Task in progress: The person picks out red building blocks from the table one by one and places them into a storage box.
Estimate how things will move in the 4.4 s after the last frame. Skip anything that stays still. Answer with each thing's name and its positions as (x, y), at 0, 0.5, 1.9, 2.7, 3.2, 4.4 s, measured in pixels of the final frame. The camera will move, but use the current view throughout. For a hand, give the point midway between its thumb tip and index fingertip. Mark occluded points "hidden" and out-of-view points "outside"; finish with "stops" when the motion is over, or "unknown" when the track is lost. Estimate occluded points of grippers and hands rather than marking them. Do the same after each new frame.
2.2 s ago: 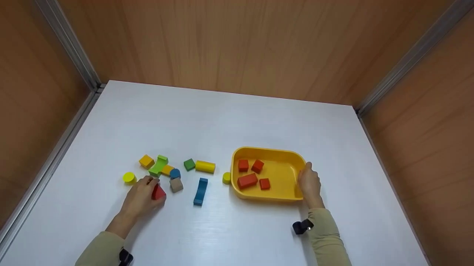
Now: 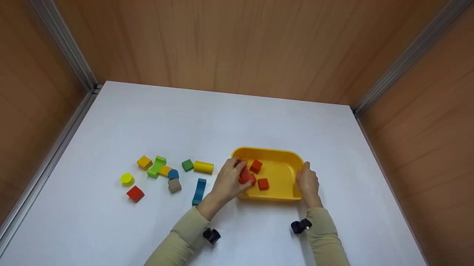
long red rectangular block: (244, 175) (264, 178) (280, 189) hidden hidden (274, 183)
left hand: (247, 172) (264, 174) (277, 185) (275, 187) (276, 180) (247, 178)

